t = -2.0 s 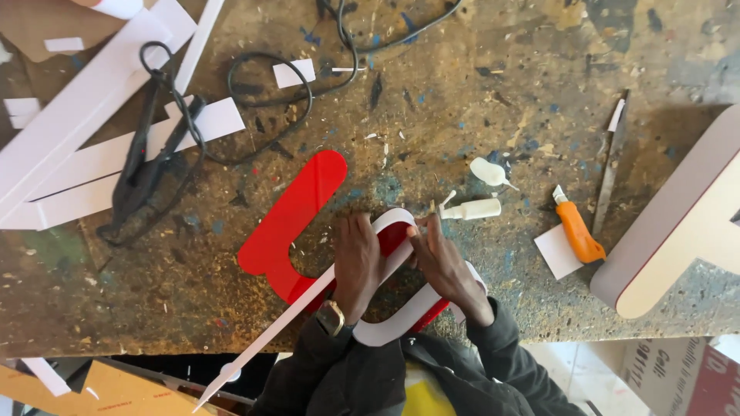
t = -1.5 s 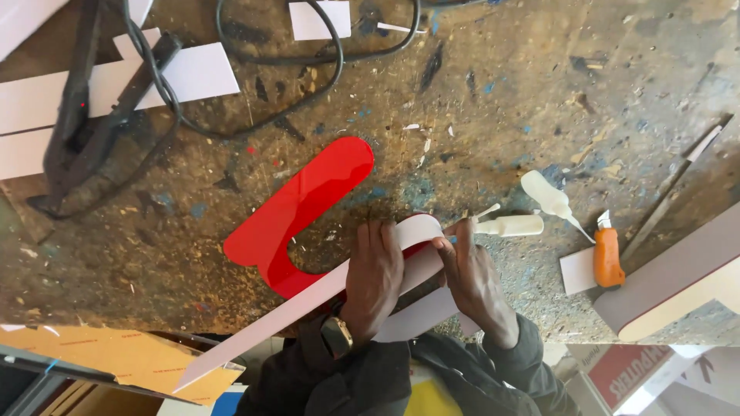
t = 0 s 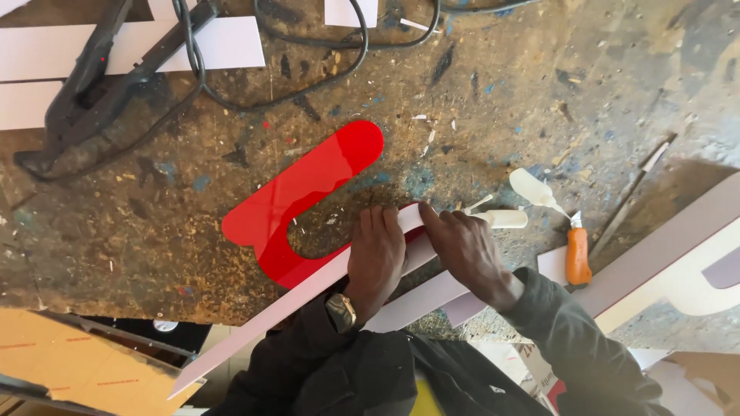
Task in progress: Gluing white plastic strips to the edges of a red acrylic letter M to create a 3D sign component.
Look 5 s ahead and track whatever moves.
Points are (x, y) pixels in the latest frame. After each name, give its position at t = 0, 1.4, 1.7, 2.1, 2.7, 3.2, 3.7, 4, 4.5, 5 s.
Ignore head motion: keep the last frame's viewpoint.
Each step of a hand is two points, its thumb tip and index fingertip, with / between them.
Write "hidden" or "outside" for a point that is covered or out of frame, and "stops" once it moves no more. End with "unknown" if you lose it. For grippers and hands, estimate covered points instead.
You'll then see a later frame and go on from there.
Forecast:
long bent white plastic strip: (409, 217) (410, 219) (410, 218) (406, 219) (398, 225) (389, 232) stops
left hand: (390, 229)/(392, 216) (395, 222)/(394, 213) (393, 229)/(391, 211) (388, 231)/(389, 210) (374, 244)/(374, 236) (370, 239)/(366, 247) (351, 254)/(346, 256) stops
right hand: (431, 226)/(425, 215) (428, 222)/(425, 214) (429, 222)/(422, 211) (428, 221)/(413, 220) (424, 216)/(411, 218) (416, 229)/(394, 225) (418, 228)/(394, 222) (426, 230)/(398, 221) stops

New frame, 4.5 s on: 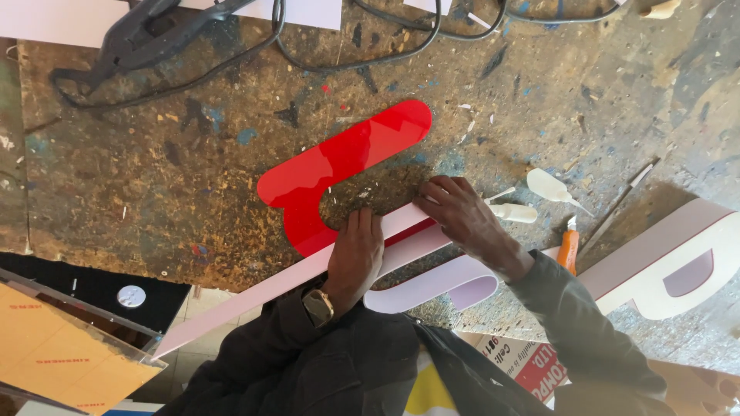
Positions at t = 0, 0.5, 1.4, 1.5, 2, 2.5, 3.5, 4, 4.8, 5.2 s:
long bent white plastic strip: (410, 214) (412, 212) (457, 192) (456, 189) stops
translucent glue bottle with pointed nozzle: (548, 186) (548, 186) (548, 240) (514, 271) (439, 263) (441, 264) (467, 252) (477, 248) (422, 269) (417, 278)
left hand: (378, 231)/(375, 232) (374, 231)/(372, 229) (370, 227)/(374, 227) (368, 228)/(375, 221) (370, 230)/(374, 218) (375, 226)/(372, 213) (373, 229)/(374, 222) (370, 228)/(373, 220) (370, 238)/(378, 221) (369, 236)/(379, 218)
right hand: (447, 214)/(421, 206) (447, 210)/(420, 202) (525, 239)/(529, 239) (495, 274)/(511, 250) (421, 259)/(434, 250) (421, 259)/(433, 250) (447, 240)/(463, 234) (460, 234)/(477, 233) (400, 258)/(417, 246) (396, 265)/(413, 251)

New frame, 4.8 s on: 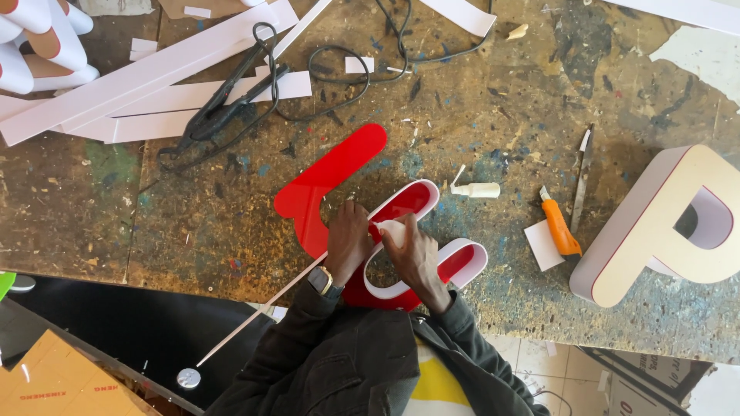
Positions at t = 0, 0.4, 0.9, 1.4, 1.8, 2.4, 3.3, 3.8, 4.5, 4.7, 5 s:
long bent white plastic strip: (421, 181) (422, 181) (422, 182) (426, 184) (420, 181) (421, 182) (421, 181) (424, 182) (404, 182) (397, 184) (392, 182)
translucent glue bottle with pointed nozzle: (393, 231) (388, 236) (430, 231) (504, 166) (499, 161) stops
small white spray bottle with long spout: (481, 190) (481, 190) (481, 190) (481, 190) (473, 192) (413, 244) (470, 205) stops
left hand: (364, 240)/(364, 220) (363, 240)/(365, 219) (360, 240)/(363, 216) (364, 235)/(366, 215) (361, 234)/(360, 215) (360, 242)/(364, 215) (354, 233)/(355, 215) (358, 229)/(355, 213) (357, 227)/(354, 220) (341, 235)/(340, 229) (336, 233)/(337, 226)
right hand: (379, 233)/(394, 225) (375, 237)/(390, 228) (408, 233)/(421, 224) (497, 174)/(524, 154) (472, 199)/(474, 181) (398, 239)/(407, 241) (459, 195)/(474, 198) (388, 207)/(386, 205) (390, 207)/(388, 213) (388, 212)/(392, 214) (383, 212)/(388, 213)

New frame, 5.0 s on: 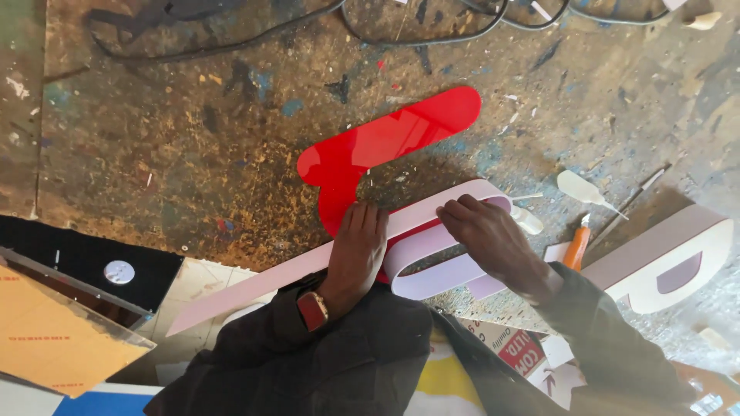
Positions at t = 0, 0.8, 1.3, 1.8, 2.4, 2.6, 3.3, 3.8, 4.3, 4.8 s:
long bent white plastic strip: (469, 191) (470, 191) (469, 190) (468, 188) (488, 193) (491, 181) (492, 174) (500, 189) (507, 199) (506, 195)
translucent glue bottle with pointed nozzle: (579, 187) (579, 187) (579, 187) (579, 187) (579, 187) (579, 187) (524, 276) (433, 265) stops
right hand: (447, 227)/(450, 226) (448, 227)/(448, 226) (446, 225)/(442, 221) (446, 223)/(443, 223) (448, 226)/(439, 220) (525, 230)/(541, 216) (510, 279)/(515, 267) (420, 263)/(434, 255) (422, 267)/(436, 261) (417, 266)/(431, 262)

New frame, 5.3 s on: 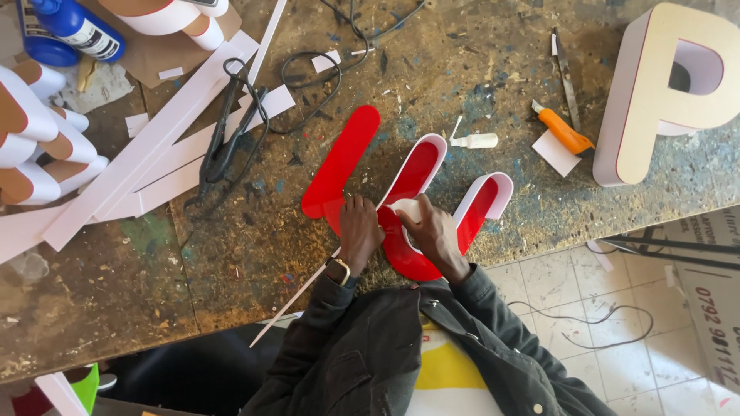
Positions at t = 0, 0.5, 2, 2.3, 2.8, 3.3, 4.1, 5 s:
red acrylic letter M: (392, 200) (392, 200) (392, 200) (392, 200) (392, 200) (395, 202) (379, 187) (377, 186)
long bent white plastic strip: (431, 135) (430, 134) (430, 135) (431, 135) (430, 134) (429, 134) (367, 114) (361, 114)
translucent glue bottle with pointed nozzle: (407, 209) (489, 151) (484, 108) stops
small white spray bottle with long spout: (479, 141) (479, 141) (421, 220) (438, 194) (405, 100) stops
left hand: (377, 228)/(367, 210) (376, 228)/(364, 211) (367, 224)/(364, 212) (372, 231)/(365, 214) (373, 228)/(362, 212) (368, 229)/(364, 213) (369, 222)/(357, 216) (360, 223)/(358, 218)
right hand: (394, 214)/(412, 209) (481, 153)/(494, 151) (409, 221)/(413, 226) (422, 200)/(433, 193) (433, 177)/(456, 173) (399, 219)/(414, 223) (386, 194)/(395, 193) (354, 194)/(369, 199)

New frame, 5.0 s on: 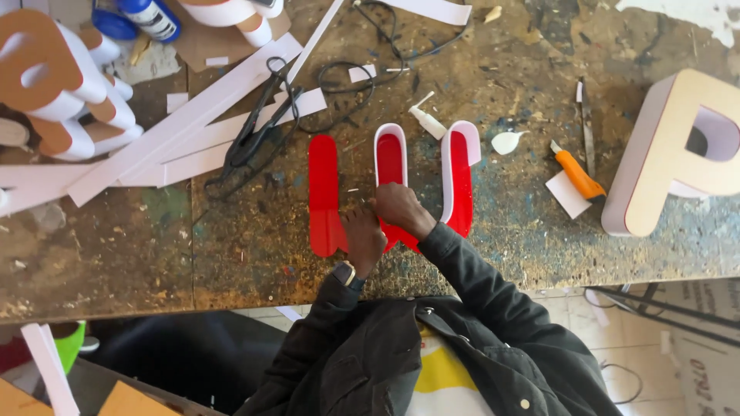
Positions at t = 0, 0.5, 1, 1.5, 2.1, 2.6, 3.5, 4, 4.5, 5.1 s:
red acrylic letter M: (392, 196) (383, 191) (386, 187) (386, 187) (386, 187) (384, 183) (402, 183) (394, 178) (403, 180) (401, 175)
left hand: (369, 229)/(368, 224) (358, 238)/(356, 223) (362, 240)/(370, 218) (372, 245)/(370, 217) (376, 233)/(373, 210) (372, 222)/(372, 210) (383, 230)/(384, 226) (386, 231)/(385, 224) (386, 227)/(388, 214) (383, 227)/(384, 216)
right hand: (368, 200)/(381, 208) (374, 197)/(388, 203) (376, 197)/(394, 204) (399, 181)/(398, 168) (409, 184)/(410, 162) (394, 174)/(414, 159) (389, 201)/(406, 190) (403, 205)/(418, 173) (427, 199)/(434, 201) (423, 196)/(430, 197)

